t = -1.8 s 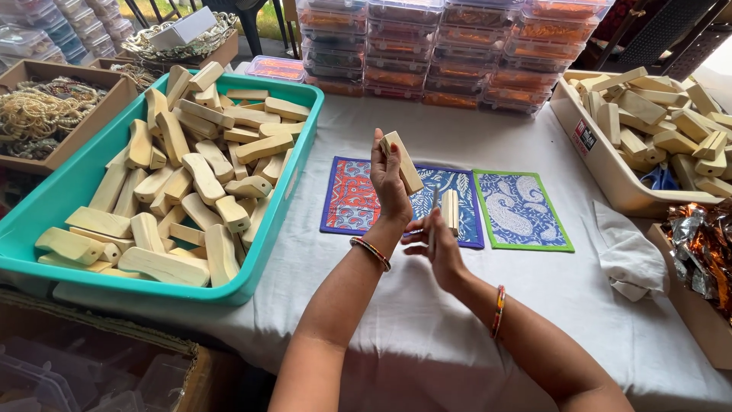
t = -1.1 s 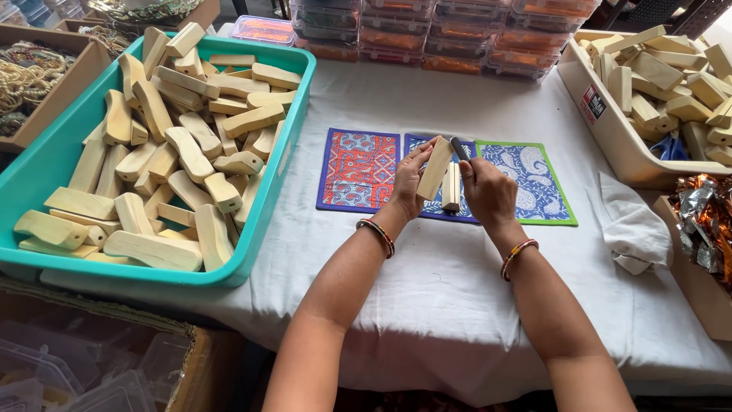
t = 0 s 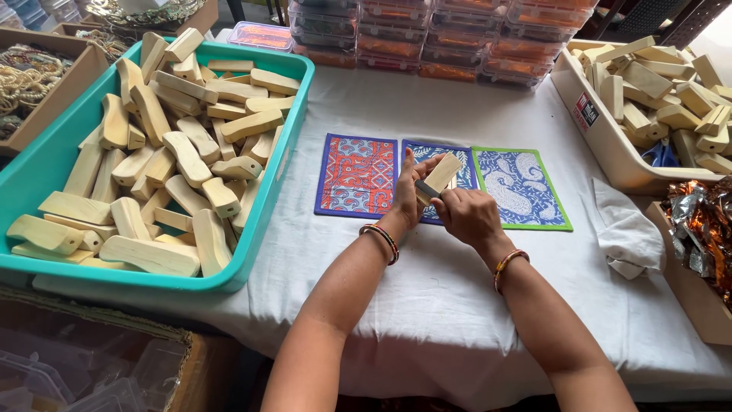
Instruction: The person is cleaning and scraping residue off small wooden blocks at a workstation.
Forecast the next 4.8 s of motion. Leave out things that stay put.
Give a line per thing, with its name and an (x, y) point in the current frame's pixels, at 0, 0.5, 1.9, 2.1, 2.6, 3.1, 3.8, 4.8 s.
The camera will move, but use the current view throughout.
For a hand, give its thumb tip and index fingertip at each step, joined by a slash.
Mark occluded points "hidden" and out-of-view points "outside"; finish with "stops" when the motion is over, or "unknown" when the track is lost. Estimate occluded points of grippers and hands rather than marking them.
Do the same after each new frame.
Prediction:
thin metal scraper blade: (431, 192) (435, 186) (485, 149) (457, 169) (436, 183) (448, 171) (467, 154) (469, 151)
left hand: (405, 148)/(444, 152) (401, 147)/(441, 151) (419, 147)/(437, 146) (420, 147)/(438, 143) (403, 146)/(439, 148) (424, 157)/(433, 145) (412, 151)/(433, 148) (426, 153)/(437, 144)
right hand: (441, 187)/(456, 196) (442, 185)/(458, 195) (486, 157)/(474, 172) (473, 165)/(462, 182) (441, 185)/(453, 193) (450, 180)/(462, 177) (464, 172)/(469, 187) (466, 171)/(473, 182)

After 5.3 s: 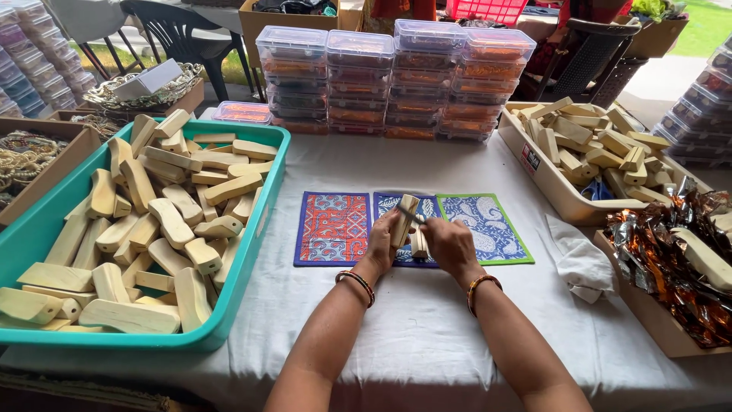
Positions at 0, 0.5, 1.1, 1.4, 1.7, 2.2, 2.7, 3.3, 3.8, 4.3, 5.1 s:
pale wooden block: (403, 221) (402, 222) (398, 232) (404, 227) (402, 228) (387, 219) (398, 227) stops
pale wooden block: (417, 240) (417, 240) (417, 240) (417, 240) (417, 240) (422, 234) (408, 226) (407, 228) stops
thin metal scraper blade: (415, 217) (423, 210) (405, 243) (415, 216) (412, 228) (420, 217) (409, 222) (412, 225) (416, 218) (425, 213) (411, 221)
left hand: (396, 212)/(406, 206) (394, 214)/(405, 205) (386, 212)/(397, 197) (397, 214)/(407, 204) (396, 214)/(406, 203) (385, 210)/(385, 202) (394, 213)/(405, 206) (378, 201)/(407, 203) (374, 203)/(403, 204) (378, 200)/(408, 209) (393, 211)/(403, 207)
right hand: (419, 228)/(431, 236) (423, 226)/(435, 235) (415, 239)/(428, 245) (419, 230)/(431, 238) (415, 237)/(429, 243) (409, 243)/(435, 232) (416, 228)/(430, 237) (416, 235)/(436, 244) (418, 234)/(436, 243) (428, 224)/(441, 239) (415, 234)/(431, 246)

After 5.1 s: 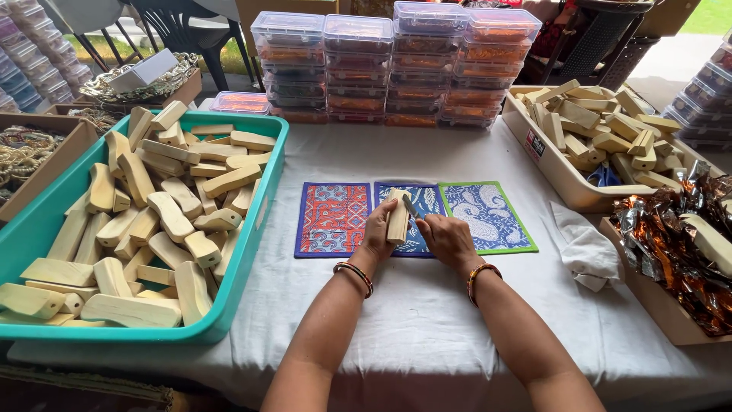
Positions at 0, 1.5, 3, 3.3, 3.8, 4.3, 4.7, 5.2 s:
pale wooden block: (393, 214) (418, 223) (403, 194) (431, 231) (390, 187) (439, 211) (403, 189) (433, 200)
pale wooden block: (400, 217) (424, 228) (409, 191) (434, 233) (396, 186) (446, 212) (409, 195) (439, 199)
thin metal scraper blade: (411, 209) (449, 217) (531, 202) stops
white wiping cloth: (586, 250) (586, 250) (400, 198) (420, 205) (397, 203) (421, 197) (415, 189) (409, 210)
left hand: (392, 199)/(402, 195) (419, 233)/(416, 215) (391, 201)/(412, 198) (427, 218)/(439, 215) (381, 198)/(393, 192) (435, 217)/(438, 198) (395, 195)/(402, 182) (433, 217)/(426, 188)
right hand: (415, 223)/(431, 235) (447, 227)/(452, 218) (389, 236)/(392, 203) (439, 199)/(435, 199) (389, 234)/(391, 204) (465, 193)/(442, 195) (394, 232)/(398, 199) (447, 204)/(427, 197)

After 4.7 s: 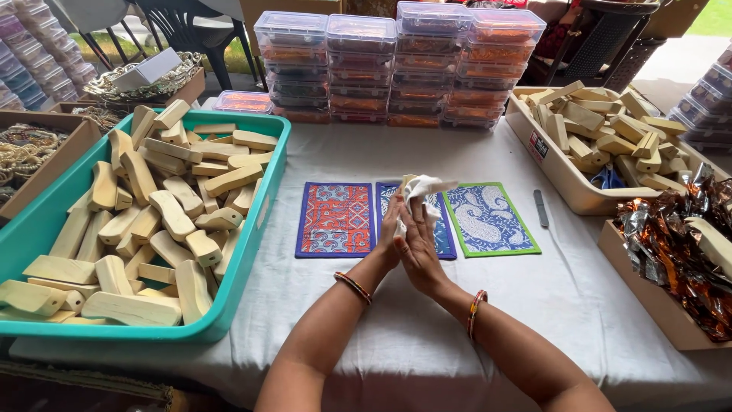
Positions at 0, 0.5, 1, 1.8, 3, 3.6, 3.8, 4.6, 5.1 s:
pale wooden block: (408, 192) (439, 204) (414, 196) (419, 185) hidden (387, 185) (393, 187) (414, 192) (436, 219)
pale wooden block: (415, 199) (446, 204) (425, 193) (427, 186) hidden hidden hidden (424, 191) (438, 213)
white wiping cloth: (422, 195) (416, 216) (428, 232) (409, 200) (443, 212) (393, 210) (409, 205) (420, 237) (449, 223)
left hand: (400, 199)/(407, 185) (438, 221)/(432, 192) (419, 203)/(397, 178) (401, 202)/(422, 201) (441, 232)/(444, 213) (390, 196)/(398, 183) (405, 200)/(420, 189) (418, 201)/(399, 173) (443, 229)/(428, 209)
right hand: (399, 237)/(404, 203) (454, 208)/(432, 201) (426, 223)/(431, 201) (406, 242)/(404, 206) (438, 206)/(436, 205) (392, 238)/(396, 206) (409, 225)/(416, 193) (428, 218)/(423, 205) (463, 212)/(457, 202)

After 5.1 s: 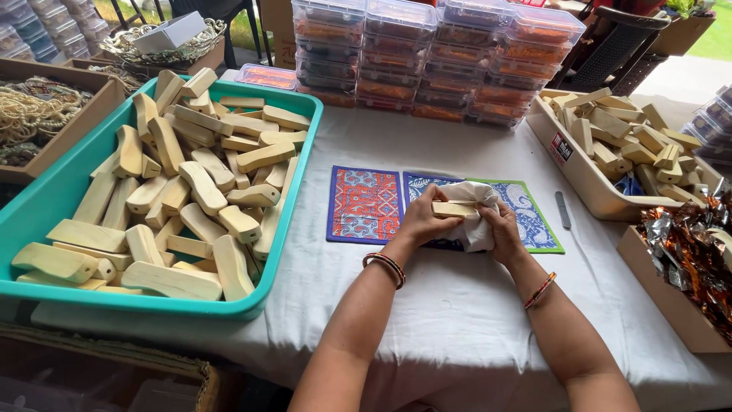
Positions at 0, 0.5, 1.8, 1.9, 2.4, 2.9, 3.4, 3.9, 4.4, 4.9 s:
pale wooden block: (454, 211) (439, 204) (434, 188) (420, 183) (481, 219) (438, 186) hidden hidden hidden (437, 184)
pale wooden block: (456, 205) (441, 199) (442, 189) (428, 182) (489, 221) (446, 182) hidden hidden hidden (444, 184)
white wiping cloth: (471, 215) (468, 216) (436, 226) (431, 210) (477, 211) (457, 220) (460, 191) (458, 212) (445, 201) (445, 213)
left hand: (461, 221)/(447, 200) (449, 208)/(446, 200) (436, 191)/(430, 167) (425, 187)/(420, 168) (477, 224)/(482, 200) (442, 192)/(422, 163) (446, 199)/(455, 197) (450, 205)/(460, 197) (435, 203)/(450, 204) (438, 193)/(436, 169)
right hand: (480, 206)/(474, 196) (466, 211)/(465, 200) (453, 212)/(432, 211) (440, 216)/(438, 203) (503, 194)/(475, 193) (458, 207)/(457, 191) (457, 202)/(462, 179) (469, 198)/(470, 177) (444, 217)/(448, 188) (453, 213)/(441, 199)

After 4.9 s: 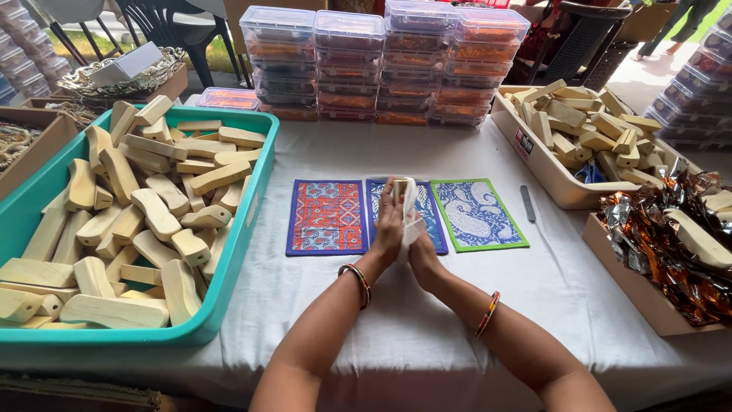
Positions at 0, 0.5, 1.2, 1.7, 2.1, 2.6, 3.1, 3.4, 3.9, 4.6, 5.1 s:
pale wooden block: (399, 193) hidden hidden hidden hidden hidden (401, 206) (407, 211) (418, 220) (404, 204) (400, 203)
pale wooden block: (406, 192) hidden hidden hidden hidden hidden (402, 200) (409, 209) (421, 223) (408, 200) (405, 198)
white wiping cloth: (411, 221) (434, 205) (431, 215) (423, 215) (391, 206) (413, 201) (428, 199) (403, 192) (449, 195) (498, 208) (498, 208)
left hand: (400, 202)/(397, 178) (422, 221)/(415, 207) (433, 236)/(434, 213) (425, 234)/(423, 205) (388, 202)/(407, 193) (423, 217)/(420, 194) (412, 211)/(394, 184) (415, 214)/(413, 200) (428, 226)/(427, 200) (391, 218)/(406, 193) (396, 218)/(396, 190)
right hand: (417, 220)/(406, 207) (450, 198)/(442, 197) (447, 191)/(437, 198) (436, 196)/(426, 190) (394, 228)/(401, 198) (446, 205)/(423, 202) (436, 206)/(431, 196) (414, 220)/(427, 189) (462, 192)/(464, 175) (419, 235)/(423, 210) (431, 217)/(439, 202)

